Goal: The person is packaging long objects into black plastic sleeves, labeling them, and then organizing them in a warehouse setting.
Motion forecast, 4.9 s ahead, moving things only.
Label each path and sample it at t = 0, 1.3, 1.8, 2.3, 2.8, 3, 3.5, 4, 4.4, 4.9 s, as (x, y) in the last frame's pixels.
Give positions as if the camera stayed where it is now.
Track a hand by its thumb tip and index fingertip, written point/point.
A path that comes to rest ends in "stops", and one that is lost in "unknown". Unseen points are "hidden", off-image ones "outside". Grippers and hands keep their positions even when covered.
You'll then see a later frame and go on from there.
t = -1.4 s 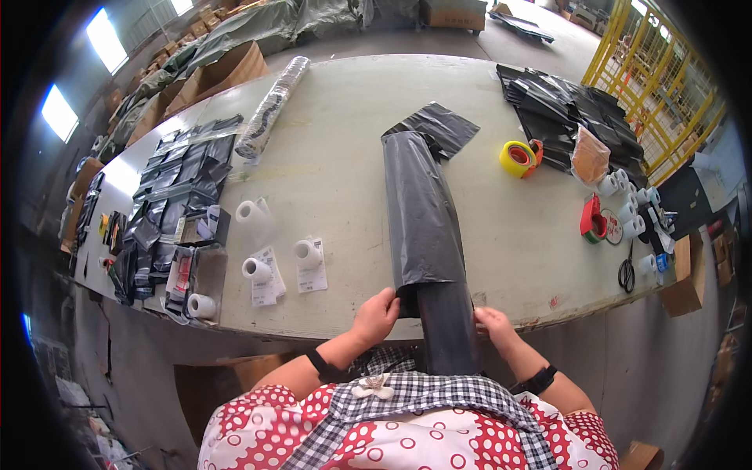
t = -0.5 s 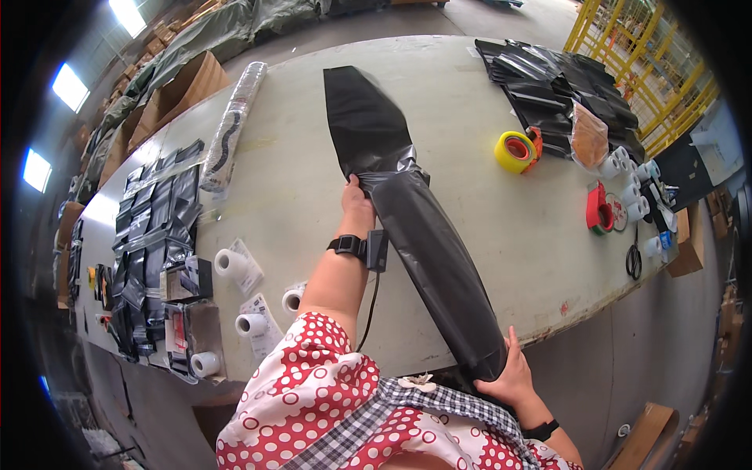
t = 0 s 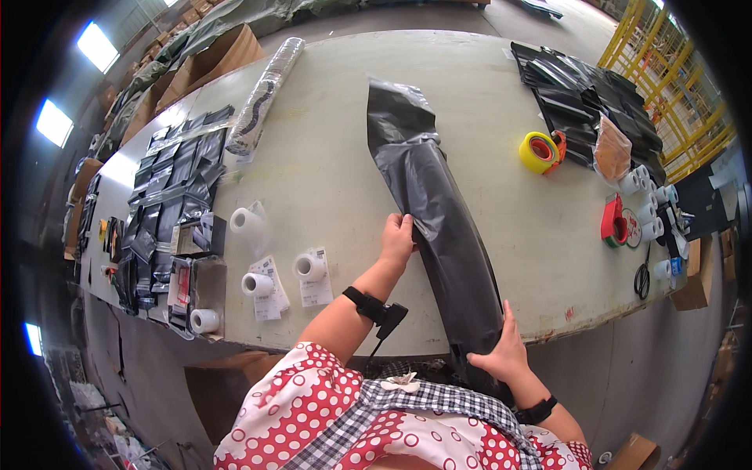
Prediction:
black plastic sleeve: (435, 217) (437, 217) (439, 190) (460, 179) (460, 182) (461, 183) (458, 182) (458, 184) (453, 185) (418, 195)
small white paper tag: hidden hidden hidden hidden hidden hidden hidden hidden (186, 288) (239, 299)
left hand: (414, 217)/(411, 222) (428, 352)/(424, 339) (248, 316)/(244, 312) (183, 297)/(177, 293) (186, 297)/(184, 297) (187, 297)/(184, 297) (184, 295)/(182, 295) (184, 276)/(182, 279) (182, 277)/(182, 283) (231, 279)/(230, 277)
right hand: (472, 356)/(509, 301) (472, 345)/(487, 298) (498, 319)/(506, 287) (511, 321)/(526, 302) unknown

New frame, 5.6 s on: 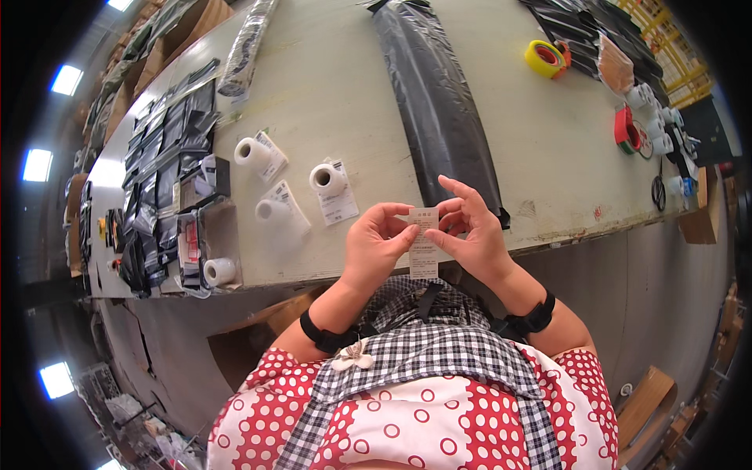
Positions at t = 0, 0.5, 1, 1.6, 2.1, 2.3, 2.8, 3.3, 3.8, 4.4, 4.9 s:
black plastic sleeve: (437, 103) (437, 103) (437, 103) (437, 103) (430, 95) (432, 95) (433, 92) (440, 91) (438, 96) (430, 90) (432, 88)
small white paper tag: (423, 243) (403, 230) (449, 228) (494, 245) (485, 242) (483, 247) (481, 247) (481, 245) (484, 247) (478, 221) (479, 223)
left hand: (416, 228)/(409, 212) (242, 229)/(241, 230) (189, 234)/(185, 241) (389, 241)/(386, 211) (460, 233)/(466, 214) (462, 230)/(463, 216) (461, 219)/(457, 211) (459, 216)/(459, 208) (459, 207)/(458, 205) (463, 202)/(461, 199) (465, 202)/(464, 200)
right hand: (432, 232)/(438, 187) (418, 215)/(422, 209) (473, 225)/(473, 223) (507, 253)/(509, 252) (496, 257)/(500, 256) (493, 261)/(496, 260) (492, 262)/(495, 260) (491, 261)/(494, 257) (494, 264)/(496, 261) (481, 229)/(483, 229) (487, 237)/(485, 238)

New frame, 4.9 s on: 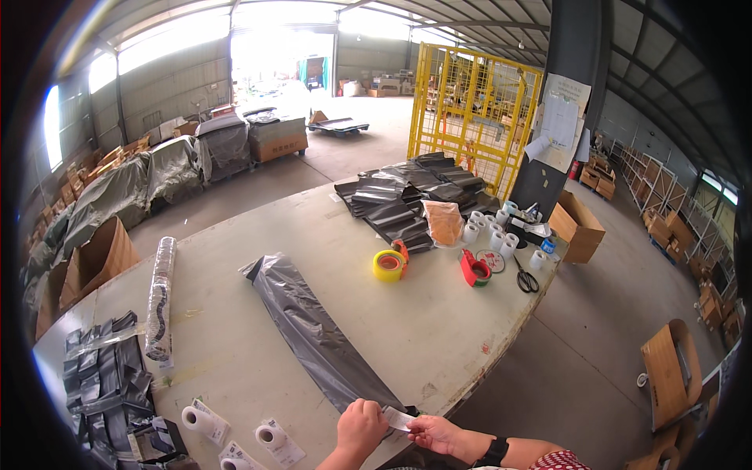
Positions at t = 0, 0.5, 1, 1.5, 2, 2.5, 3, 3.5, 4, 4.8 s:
black plastic sleeve: (316, 341) (317, 346) (319, 341) (324, 350) (318, 349) (319, 344) (310, 337) (335, 375) stops
left hand: (378, 414)/(376, 413) (378, 419)/(375, 418) (375, 411)/(372, 409) (368, 421)/(362, 414) (371, 437)/(363, 431) (380, 447)/(378, 454) (351, 433)/(346, 440) outside outside outside
right hand: (410, 425)/(410, 426) (414, 433)/(412, 434) (419, 433)/(422, 434) (410, 426)/(405, 425) (410, 442)/(399, 435) (371, 426)/(362, 412) (390, 399)/(394, 390) (438, 445)/(445, 440) (395, 457)/(391, 450) (386, 458)/(384, 447)

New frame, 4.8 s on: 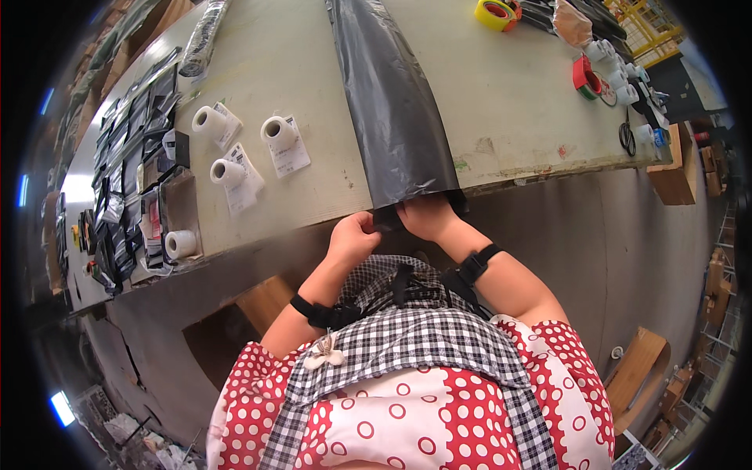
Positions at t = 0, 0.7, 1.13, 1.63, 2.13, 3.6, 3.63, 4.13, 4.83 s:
black plastic sleeve: (392, 94) (392, 108) (399, 104) (395, 110) (399, 116) (395, 116) (395, 116) (385, 100) (393, 143)
left hand: (374, 236)/(371, 233) (375, 237)/(375, 230) (382, 240)/(377, 237) (382, 243)/(378, 237) (384, 245)/(383, 238) (362, 248)/(360, 233) (354, 239)/(352, 224) (379, 207)/(376, 200) (379, 238)/(381, 255)
right hand: (399, 207)/(403, 194) (409, 185)/(410, 171) (387, 168)/(393, 153) (384, 173)/(391, 158) (387, 230)/(388, 218) (557, 299)/(564, 279) (552, 279)/(559, 252) (445, 184)/(441, 177) (451, 227)/(447, 243)

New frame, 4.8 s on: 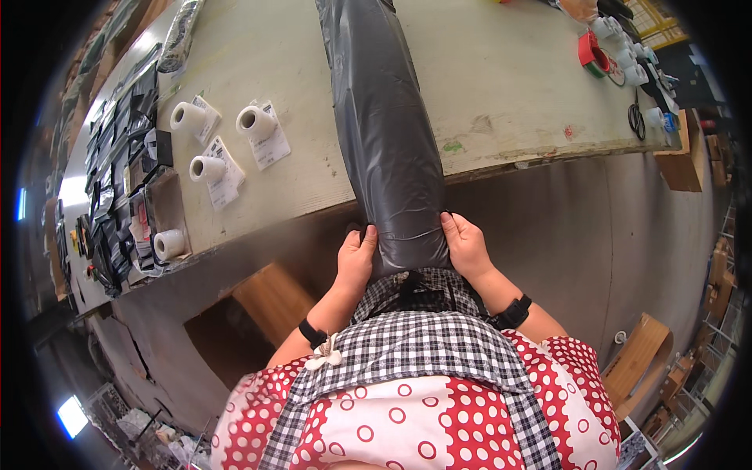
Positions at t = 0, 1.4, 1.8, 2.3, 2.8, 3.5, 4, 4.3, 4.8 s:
black plastic sleeve: (382, 123) (370, 67) stops
small roll of stretch film: (255, 122) (270, 125) (265, 89) (252, 85) stops
printed shipping label: (269, 143) (269, 143) (274, 142) (290, 174) (288, 178) (341, 126) (343, 134) (318, 143) (304, 146)
left hand: (370, 227)/(372, 243) (294, 207)/(271, 177) (320, 207)/(297, 166) (313, 229)/(311, 211) (311, 220)/(310, 212) (322, 204)/(319, 193) (328, 198)/(329, 194) (341, 194)/(344, 191) (345, 179)/(345, 174)
right hand: (446, 214)/(442, 231) (281, 140)/(262, 118) (271, 104)/(259, 77) (330, 202)/(325, 184) (351, 234)/(348, 220) (348, 156)/(345, 140) (354, 164)/(350, 141) (347, 213)/(333, 158) (358, 184)/(333, 157)

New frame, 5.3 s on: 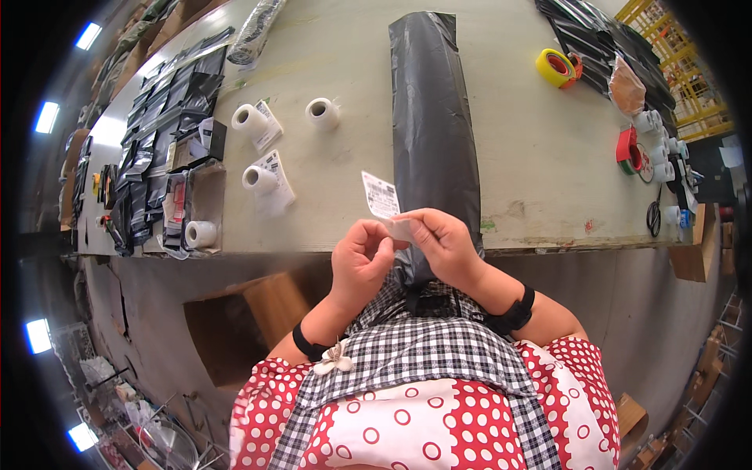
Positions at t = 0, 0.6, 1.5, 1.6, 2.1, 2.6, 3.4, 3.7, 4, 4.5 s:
black plastic sleeve: (434, 139) (434, 139) (433, 131) (418, 128) (432, 137) (435, 135) (437, 139) (437, 141) (433, 140) (427, 135)
printed shipping label: (383, 200) (399, 75) (407, 150) (407, 140) (427, 138) (430, 133) (430, 129) (430, 128) (427, 125) (429, 119)
white label backing paper: hidden hidden (378, 160) (375, 143) (402, 141) (409, 133) (342, 159) (344, 165) (351, 169) (372, 188)
white backing paper scrap: (397, 233) (302, 290) hidden hidden hidden hidden hidden hidden hidden hidden
left hand: (389, 239)/(390, 234) (270, 323)/(263, 322) (351, 204)/(351, 194) (332, 217)/(331, 207) (395, 159)/(392, 158) (410, 157)/(422, 154) (347, 191)/(352, 183) (345, 198)/(355, 189) (356, 200)/(365, 192) (374, 220)/(375, 218)
right hand: (413, 227)/(402, 215) (456, 88)/(438, 83) (394, 138)/(396, 114) (390, 141)/(389, 118) (410, 121)/(405, 103) (417, 119)/(412, 102) unknown

